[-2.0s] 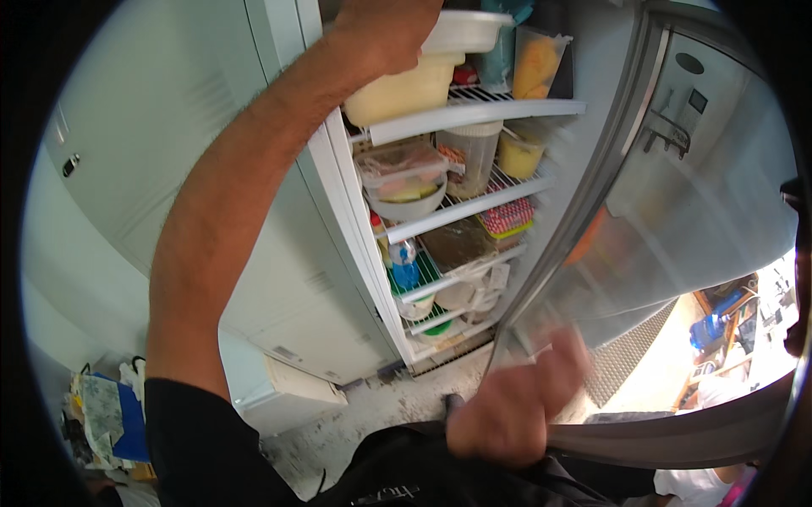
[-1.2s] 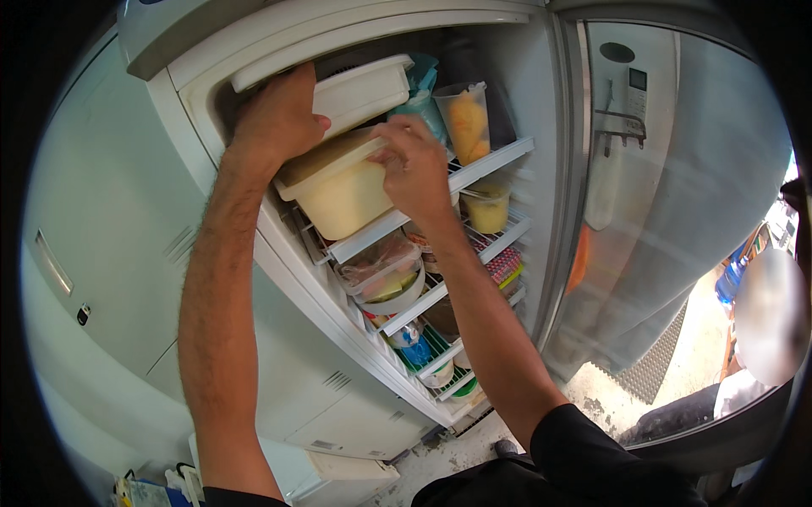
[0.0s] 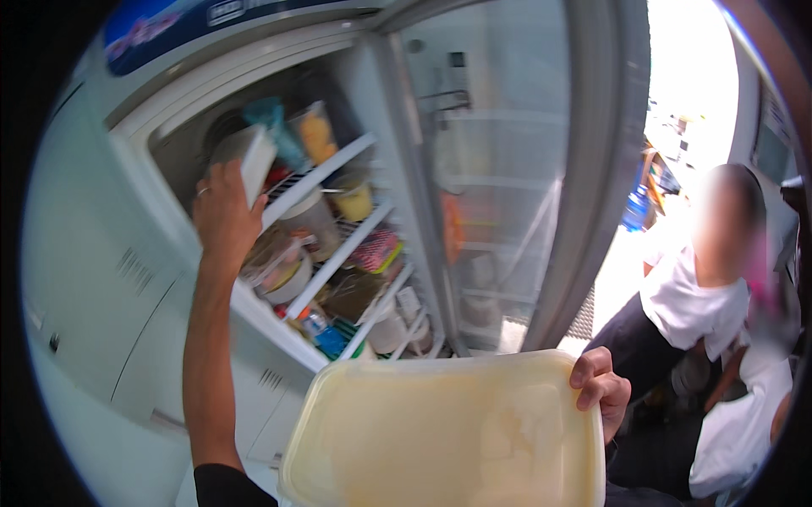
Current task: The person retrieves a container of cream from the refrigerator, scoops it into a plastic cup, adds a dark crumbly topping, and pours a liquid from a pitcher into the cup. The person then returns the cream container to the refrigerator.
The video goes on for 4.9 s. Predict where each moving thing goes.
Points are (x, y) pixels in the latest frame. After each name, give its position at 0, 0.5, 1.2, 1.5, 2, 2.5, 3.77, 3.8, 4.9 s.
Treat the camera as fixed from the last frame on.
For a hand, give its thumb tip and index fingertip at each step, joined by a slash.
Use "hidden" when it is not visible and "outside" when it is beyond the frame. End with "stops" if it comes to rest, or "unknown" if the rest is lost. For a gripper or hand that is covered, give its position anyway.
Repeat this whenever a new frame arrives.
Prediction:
plastic tub of yellow cream: (447, 446) (586, 409) (625, 271) (616, 197) (563, 178) (511, 173) (472, 172) (473, 172) hidden
cream-smeared clear tub lid: (447, 441) (591, 404) (634, 261) (614, 207) (564, 174) (510, 175) (470, 128) (471, 129) hidden
shallow white lidded container: (249, 162) (269, 191) hidden hidden hidden hidden hidden hidden hidden
glass refrigerator door: (501, 184) (461, 120) (344, 237) (344, 237) hidden hidden hidden hidden hidden
left hand: (258, 201)/(240, 169) (582, 230)/(574, 213) (547, 314)/(553, 305) (544, 208)/(537, 191) (511, 173)/(529, 176) (510, 189)/(501, 194) (502, 189)/(490, 193) (502, 189)/(490, 193) (513, 112)/(512, 113)
right hand: (568, 415)/(573, 407) (686, 372)/(686, 356) (697, 314)/(698, 308) (647, 235)/(653, 238) (598, 179)/(598, 178) (523, 152)/(519, 148) (486, 131)/(480, 129) (488, 132)/(482, 131) (541, 125)/(540, 124)

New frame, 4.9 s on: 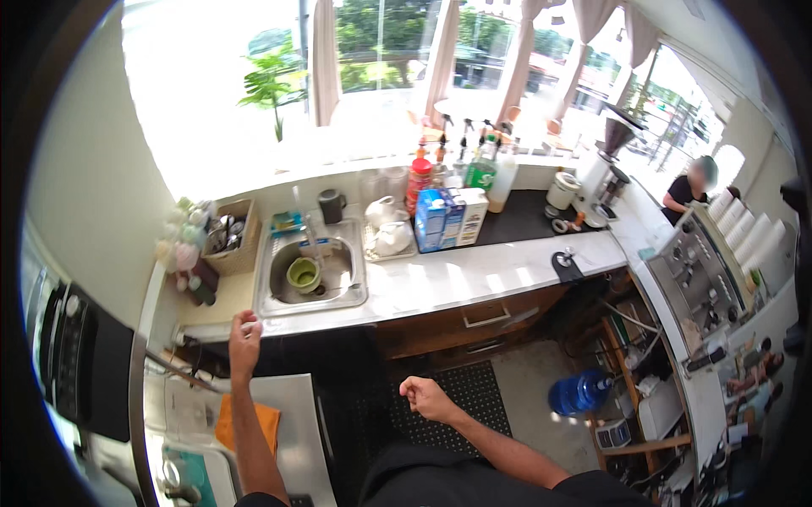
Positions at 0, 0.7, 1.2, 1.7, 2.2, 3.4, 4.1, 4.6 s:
left hand: (273, 341)/(269, 334) (236, 196)/(227, 188) unknown
right hand: (398, 400)/(394, 401) (457, 339)/(449, 355) (536, 435)/(534, 424) unknown

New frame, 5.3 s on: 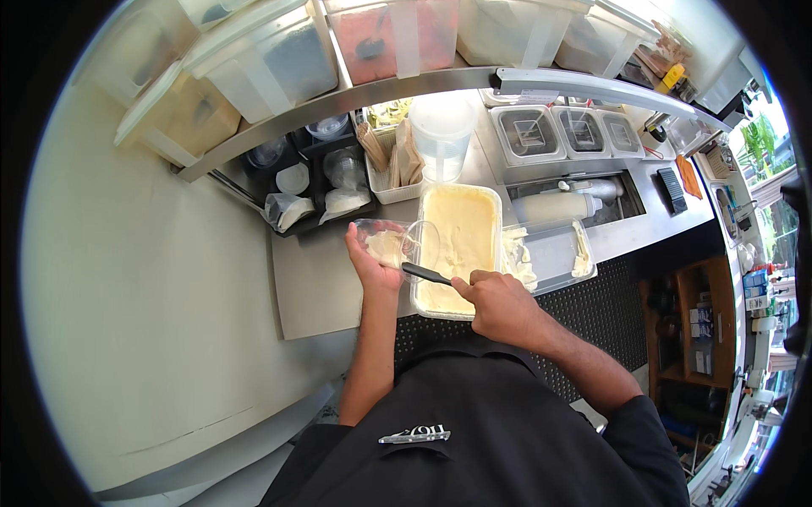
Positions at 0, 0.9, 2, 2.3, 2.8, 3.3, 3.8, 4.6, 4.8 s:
black spatula: (424, 273) (471, 258) (503, 267) (450, 263) (408, 247) (371, 261) (373, 228) (348, 259) (351, 245)
clear plastic cup: (396, 243) (345, 242) (366, 258) (400, 249) (373, 242) (344, 235) (331, 224) (308, 222) (306, 224)
left hand: (354, 222)/(373, 223) (299, 240)/(330, 222) (315, 248)/(352, 237) (343, 236)/(384, 226) (328, 230)/(362, 209) (299, 229)/(335, 196) (279, 218)/(312, 183) (256, 221)/(291, 182) (250, 220)/(287, 184)
right hand: (480, 308)/(460, 283) (513, 274)/(512, 280) (545, 290)/(537, 284) (500, 281)/(490, 267) (458, 284)/(432, 259) (414, 288)/(393, 268) (424, 274)/(391, 238) (380, 292)/(351, 254) (381, 277)/(361, 255)

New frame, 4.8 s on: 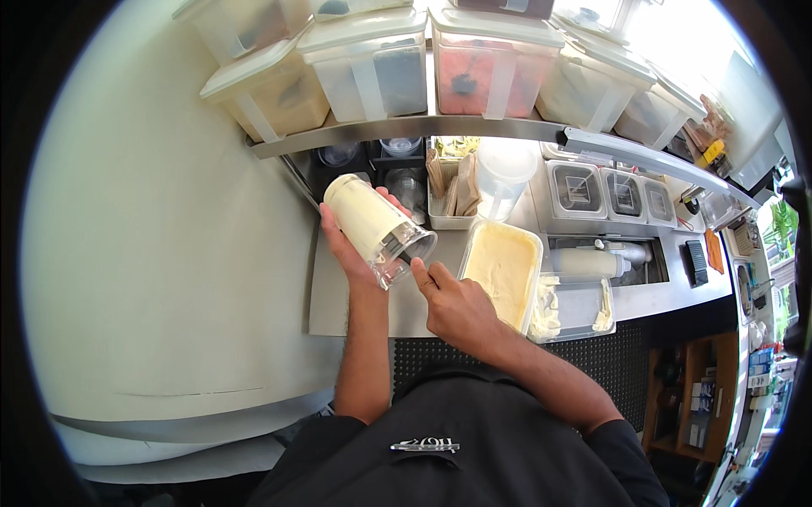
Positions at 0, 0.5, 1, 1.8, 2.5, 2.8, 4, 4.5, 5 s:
black spatula: (409, 257) (367, 254) (390, 249) (401, 246) (404, 241) (388, 280) (402, 240) (381, 261) (392, 268)
clear plastic cup: (377, 227) (349, 219) (350, 219) (351, 224) (366, 224) (350, 228) (366, 229) (370, 230) (361, 225)
left hand: (319, 210)/(363, 187) (300, 206)/(342, 178) (301, 206)/(348, 183) (313, 209)/(348, 189) (322, 212)/(356, 188) (313, 212)/(347, 192) (320, 217)/(361, 195) stops
right hand: (430, 291)/(416, 268) (415, 293)/(393, 265) (437, 304)/(422, 261) (445, 304)/(425, 269) (438, 293)/(425, 264) (428, 320)/(418, 293) (421, 287)/(412, 258) (408, 291)/(398, 262) (409, 292)/(398, 258)

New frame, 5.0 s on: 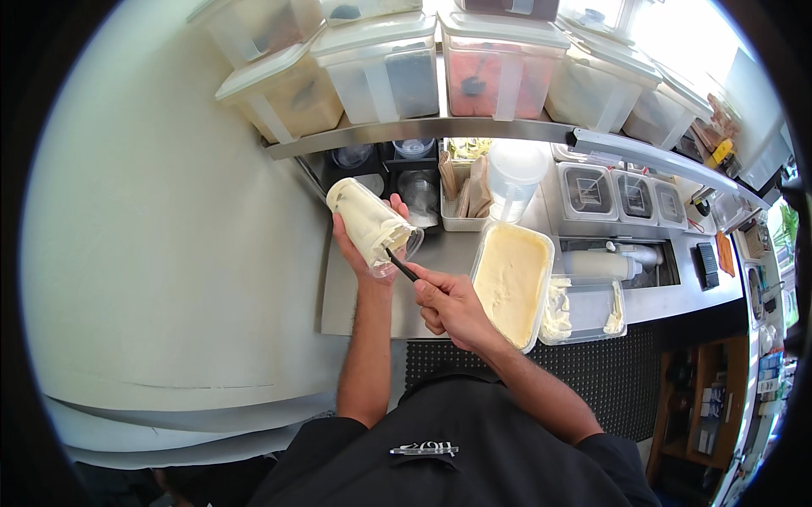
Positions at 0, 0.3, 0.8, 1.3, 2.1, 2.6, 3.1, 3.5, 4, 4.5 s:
black spatula: (403, 267) (384, 268) (411, 271) (425, 281) (429, 297) (459, 315) (640, 312) (735, 329) (767, 313) (750, 298)
clear plastic cup: (373, 224) (371, 219) (369, 224) (376, 230) (382, 250) (360, 258) (556, 236) (699, 261) (714, 273) (724, 256)
left hand: (336, 215)/(376, 194) (327, 215)/(375, 188) (335, 212)/(372, 193) (335, 219)/(376, 201) (342, 250)/(378, 214) (347, 238)/(355, 210) (510, 231)/(554, 206) (685, 249)/(699, 245) (708, 263)/(715, 269) (724, 253)/(724, 257)
right hand: (420, 292)/(410, 258) (404, 289)/(390, 257) (417, 295)/(410, 264) (435, 281)/(407, 273) (437, 294)/(414, 294) (489, 323)/(457, 326) (661, 346)/(641, 344) (742, 352)/(733, 349) (766, 324)/(763, 318) (752, 299)/(750, 300)

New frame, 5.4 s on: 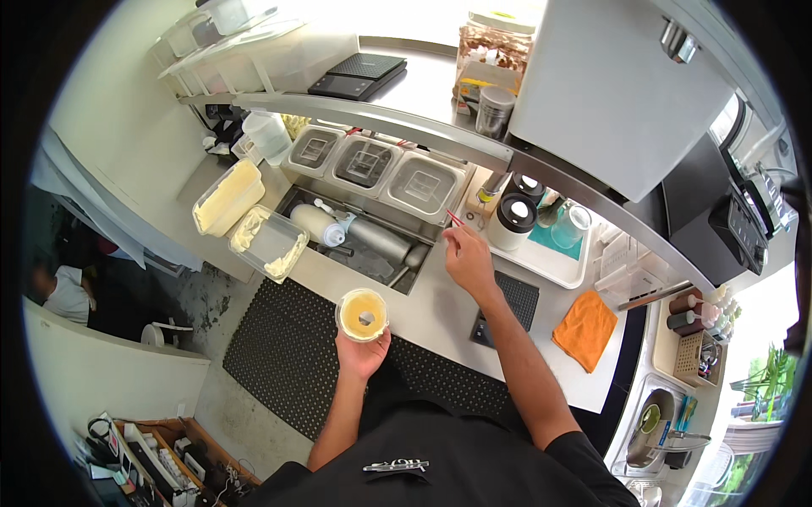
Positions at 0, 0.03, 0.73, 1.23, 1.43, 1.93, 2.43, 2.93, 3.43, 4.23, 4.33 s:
clear plastic cup: (363, 316) (356, 317) (307, 277) (333, 240) (340, 252) (351, 264) (364, 256) (396, 251) (394, 245) (382, 247) (381, 247)
clear square pan lid: (424, 185) (424, 185) (363, 171) (352, 171) stops
red-handled strainer scoop: (453, 218) (453, 218) (453, 218) (453, 218) (440, 208) (446, 216) (434, 223) (447, 235) (428, 234) (430, 219) (430, 219)
left hand: (348, 314)/(368, 307) (343, 314)/(363, 306) (294, 269)/(312, 264) (318, 234)/(341, 233) (326, 242)/(348, 242) (338, 250)/(361, 252) (344, 245)/(367, 249) (368, 241)/(390, 254) (374, 239)/(396, 246) (360, 241)/(381, 249) (359, 241)/(380, 249)
right hand: (453, 242)/(448, 235) (442, 226)/(439, 219) (373, 183)/(372, 176) (387, 190)/(388, 180) (458, 229)/(465, 228) (480, 237)/(477, 235) (455, 253)/(452, 254) (464, 271)/(462, 269) (469, 272)/(465, 263) (459, 245)/(458, 248) (457, 249)/(456, 251)

